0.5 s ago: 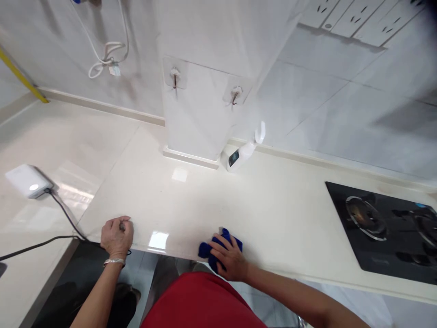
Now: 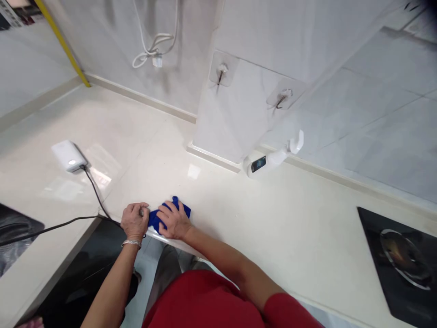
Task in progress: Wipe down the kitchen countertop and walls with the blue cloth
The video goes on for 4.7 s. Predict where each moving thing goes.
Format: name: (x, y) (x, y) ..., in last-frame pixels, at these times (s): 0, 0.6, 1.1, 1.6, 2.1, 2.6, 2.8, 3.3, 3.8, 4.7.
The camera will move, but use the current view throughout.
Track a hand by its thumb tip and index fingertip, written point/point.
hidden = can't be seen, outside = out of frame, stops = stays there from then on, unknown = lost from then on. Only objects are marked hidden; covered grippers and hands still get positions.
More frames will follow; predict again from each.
blue cloth: (169, 216) (250, 250) (237, 188) (188, 163) (217, 218) (239, 217) (222, 189) (169, 173) (209, 233) (194, 173)
right hand: (160, 225)/(157, 216) (246, 258)/(239, 246) (229, 185)/(235, 180) (179, 165)/(180, 156) (217, 225)/(211, 214) (237, 223)/(231, 211) (217, 192)/(215, 183) (160, 178)/(159, 169) (213, 247)/(201, 236) (186, 176)/(184, 168)

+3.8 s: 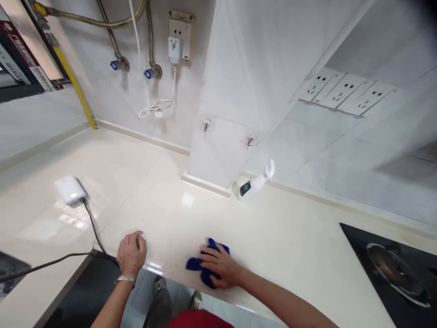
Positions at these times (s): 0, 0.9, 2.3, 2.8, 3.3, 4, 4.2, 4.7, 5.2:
blue cloth: (209, 262) (191, 201) (222, 194) (223, 194) (216, 194) (182, 180) (193, 186) (237, 211) (224, 208)
right hand: (213, 278)/(201, 267) (184, 204)/(181, 196) (219, 198)/(218, 190) (219, 199)/(219, 191) (211, 194)/(207, 191) (174, 184)/(171, 179) (185, 192)/(183, 185) (231, 213)/(233, 204) (216, 208)/(220, 199)

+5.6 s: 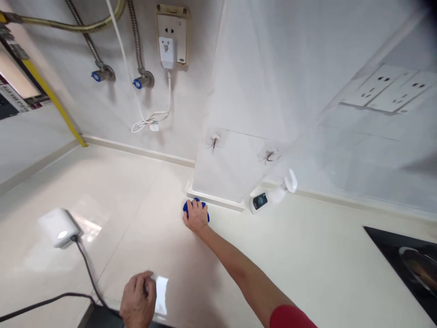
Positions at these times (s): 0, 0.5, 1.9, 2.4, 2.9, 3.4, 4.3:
blue cloth: (196, 210) (171, 223) (149, 287) (118, 255) (115, 216) (158, 211) (200, 291)
left hand: (148, 278)/(151, 275) (146, 278)/(148, 273) (158, 290)/(154, 280) (131, 251)/(123, 247) (127, 211)/(120, 210) (170, 212)/(164, 206) (208, 299)/(207, 283)
right hand: (186, 212)/(188, 201) (161, 234)/(160, 218) outside/(274, 308) outside/(273, 309) unknown

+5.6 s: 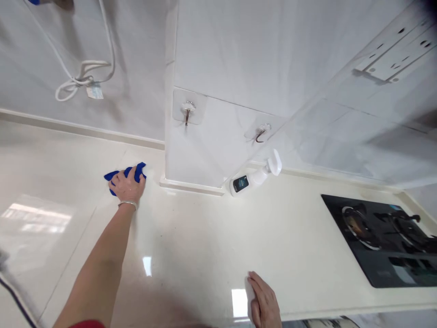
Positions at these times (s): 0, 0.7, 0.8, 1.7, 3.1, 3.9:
blue cloth: (126, 177) (161, 222) (180, 232) (133, 232) (178, 280) (163, 210)
left hand: (141, 175)/(134, 169) (173, 224)/(173, 216) (189, 237)/(191, 228) (147, 233)/(142, 224) (185, 288)/(190, 275) (174, 210)/(169, 202)

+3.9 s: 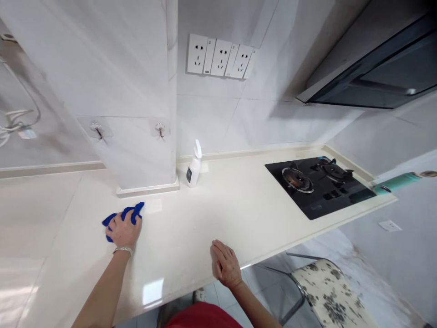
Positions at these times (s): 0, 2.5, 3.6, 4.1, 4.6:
blue cloth: (124, 220) hidden (214, 234) (170, 199) (117, 226)
right hand: (220, 263)/(212, 247) (203, 277)/(203, 281) (238, 253)/(232, 237) stops

